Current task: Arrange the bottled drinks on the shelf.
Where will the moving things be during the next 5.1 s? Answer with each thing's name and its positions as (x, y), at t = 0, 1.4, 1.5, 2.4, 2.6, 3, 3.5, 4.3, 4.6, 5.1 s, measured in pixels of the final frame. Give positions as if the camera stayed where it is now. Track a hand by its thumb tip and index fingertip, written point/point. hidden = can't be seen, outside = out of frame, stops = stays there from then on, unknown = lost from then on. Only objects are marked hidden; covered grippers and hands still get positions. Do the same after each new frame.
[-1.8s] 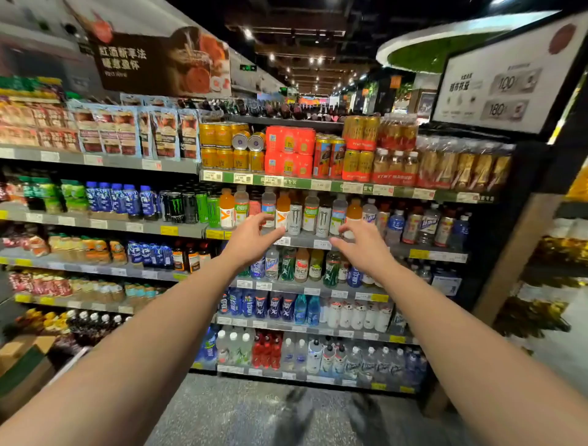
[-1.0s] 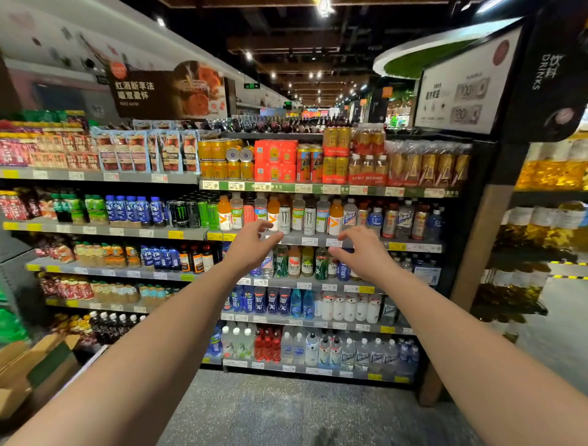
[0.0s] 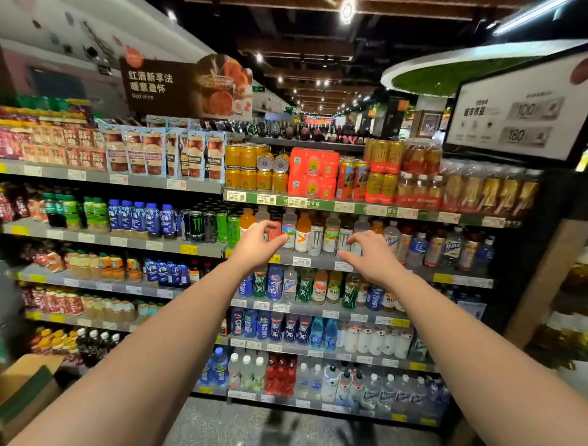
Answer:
orange drink bottle with white label: (247, 221) (247, 221) (247, 221) (247, 221) (248, 225) (249, 226) (249, 225) (279, 233) (277, 236) (286, 232)
left hand: (288, 235)/(278, 228) (280, 220)/(270, 216) (270, 222)/(260, 217) (248, 226)/(238, 216) (253, 224)/(240, 215) (255, 225)/(246, 220) (255, 223)/(247, 215) (287, 227)/(278, 220) (282, 228)/(274, 224) (291, 227)/(286, 220)
right hand: (339, 251)/(347, 242) (297, 220)/(302, 215) (288, 223)/(293, 218) (253, 231)/(262, 227) (259, 235)/(267, 231) (262, 231)/(268, 229) (294, 232)/(306, 230) (308, 231)/(324, 234) (307, 235)/(323, 235) (315, 232)/(330, 232)

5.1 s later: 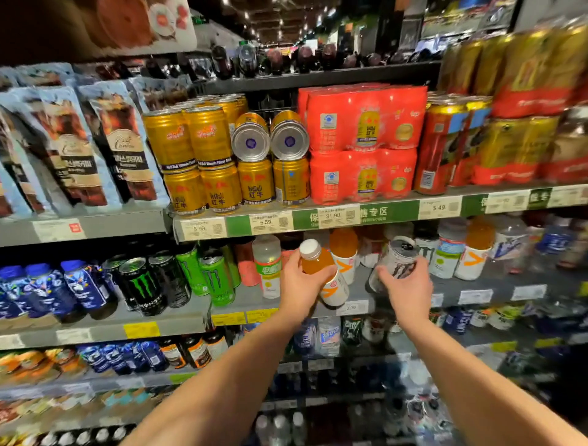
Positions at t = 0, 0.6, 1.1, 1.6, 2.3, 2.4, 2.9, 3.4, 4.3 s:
orange drink bottle with white label: (322, 272) (371, 256) (376, 253) (372, 256) stops
white Monster can: (393, 264) (437, 258) (433, 262) (420, 272) (274, 279) (251, 283) (231, 277) (236, 275) (250, 269)
clear bottle with green label: (268, 267) (268, 267) (268, 267) (268, 267) (268, 267) (268, 267) (269, 261) (272, 260) (294, 266)
left hand: (334, 271)/(320, 256) (391, 251)/(365, 245) (391, 247)/(374, 250) (401, 258)/(382, 250) (288, 278)/(269, 270) (261, 279)/(245, 272) (244, 272)/(228, 261) (247, 270)/(231, 256) (262, 264)/(230, 257)
right hand: (383, 267)/(409, 259) (408, 265)/(429, 257) (406, 276)/(423, 268) (398, 282)/(409, 263) (271, 298)/(286, 263) (255, 301)/(273, 266) (256, 264)/(286, 246) (252, 265)/(279, 252) (286, 273)/(306, 249)

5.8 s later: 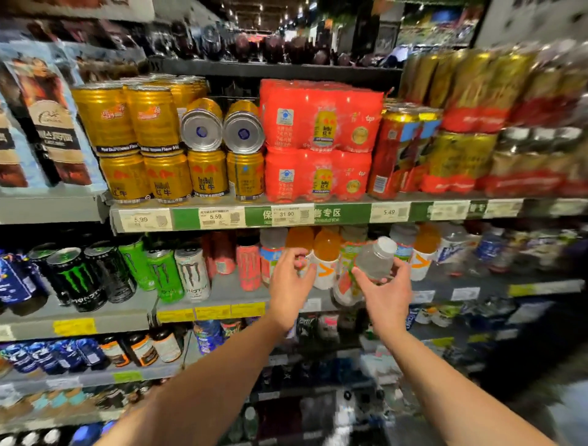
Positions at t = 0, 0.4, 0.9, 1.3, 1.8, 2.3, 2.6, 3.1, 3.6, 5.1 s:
clear bottle with green label: (366, 270) (441, 270) (460, 269) (448, 265) (404, 256) (380, 254) (376, 248) (376, 253) stops
white Monster can: (375, 259) (375, 259) (373, 255) (376, 260) (350, 263) (324, 267) (318, 268) (279, 269) (228, 274) (219, 262)
left hand: (315, 263)/(309, 255) (392, 265)/(378, 243) (399, 262)/(385, 251) (406, 265)/(382, 247) (378, 261)/(343, 246) (342, 268)/(321, 254) (336, 269)/(314, 257) (304, 263)/(272, 256) (249, 270)/(215, 263) (234, 262)/(201, 251)
right hand: (353, 268)/(384, 258) (428, 269)/(459, 258) (455, 268)/(470, 253) (444, 269)/(459, 253) (401, 257)/(419, 237) (370, 251)/(391, 237) (367, 246)/(393, 239) (357, 260)/(374, 241) (283, 276)/(299, 246) (254, 263)/(279, 251)

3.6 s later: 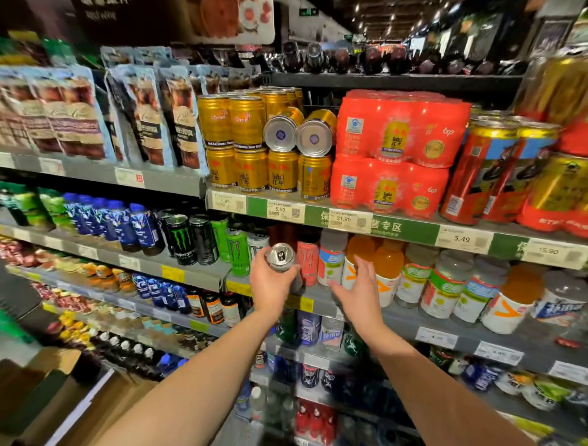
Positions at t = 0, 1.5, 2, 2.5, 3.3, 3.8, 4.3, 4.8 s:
white Monster can: (284, 264) (281, 252) (281, 252) (279, 259) stops
clear bottle with blue and red label: (331, 257) (325, 254) (326, 258) (378, 270) outside outside outside outside
left hand: (300, 264)/(273, 250) (291, 255)/(267, 238) (289, 263)/(268, 241) (333, 267)/(322, 256) (529, 321)/(506, 296) (544, 313)/(508, 288) (547, 307)/(508, 283) (546, 307)/(504, 283)
right hand: (330, 278)/(354, 255) (310, 260)/(335, 255) (311, 277)/(333, 260) (355, 281)/(385, 270) (573, 335)/outside outside outside outside

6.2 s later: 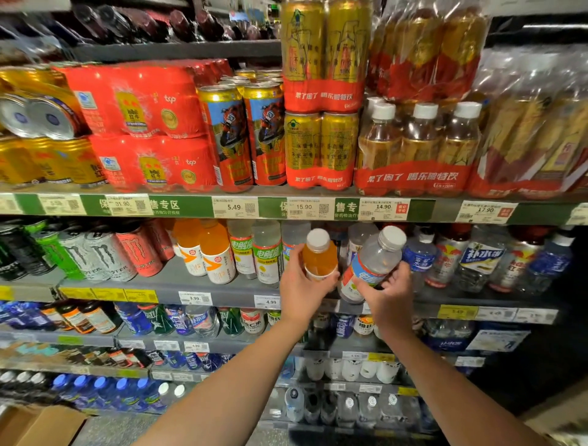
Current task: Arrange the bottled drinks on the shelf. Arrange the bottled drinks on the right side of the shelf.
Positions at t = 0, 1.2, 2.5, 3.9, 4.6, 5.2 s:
clear bottle with blue and red label: (371, 264) (325, 254) stops
orange drink bottle with white label: (319, 257) (249, 266) (165, 248) (160, 251) stops
left hand: (339, 273)/(311, 246) (263, 280)/(234, 256) (170, 253)/(153, 237) (232, 284)/(219, 274) (378, 271)/(354, 249) (381, 262)/(356, 241)
right hand: (354, 284)/(380, 264) (308, 267)/(337, 248) (202, 267)/(223, 248) (265, 286)/(270, 281) (426, 285)/(424, 292) (469, 268)/(488, 268)

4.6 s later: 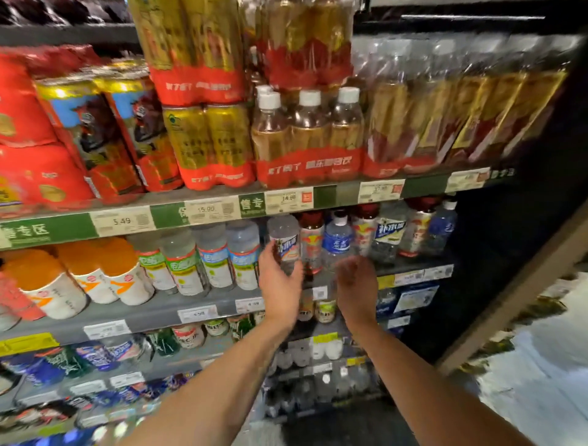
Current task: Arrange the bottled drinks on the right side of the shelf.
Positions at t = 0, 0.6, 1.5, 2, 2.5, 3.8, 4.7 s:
clear bottle with dark blue lettered label: (286, 244) (283, 240) (312, 259) (352, 249) (356, 246) (420, 233) (418, 221)
red-capped drink bottle: (417, 228) (417, 228) (417, 228) (417, 228) (415, 224) (495, 248) (482, 243)
left hand: (300, 261)/(275, 243) (304, 251)/(276, 234) (332, 271)/(306, 251) (367, 258)/(347, 239) (374, 252)/(346, 237) (441, 248)/(414, 227) (441, 231)/(408, 225)
right hand: (344, 266)/(344, 273) (381, 242)/(397, 239) (396, 274)/(405, 275) (404, 249)/(416, 238) (404, 237)/(424, 226) (468, 265)/(491, 246) (464, 266)/(480, 246)

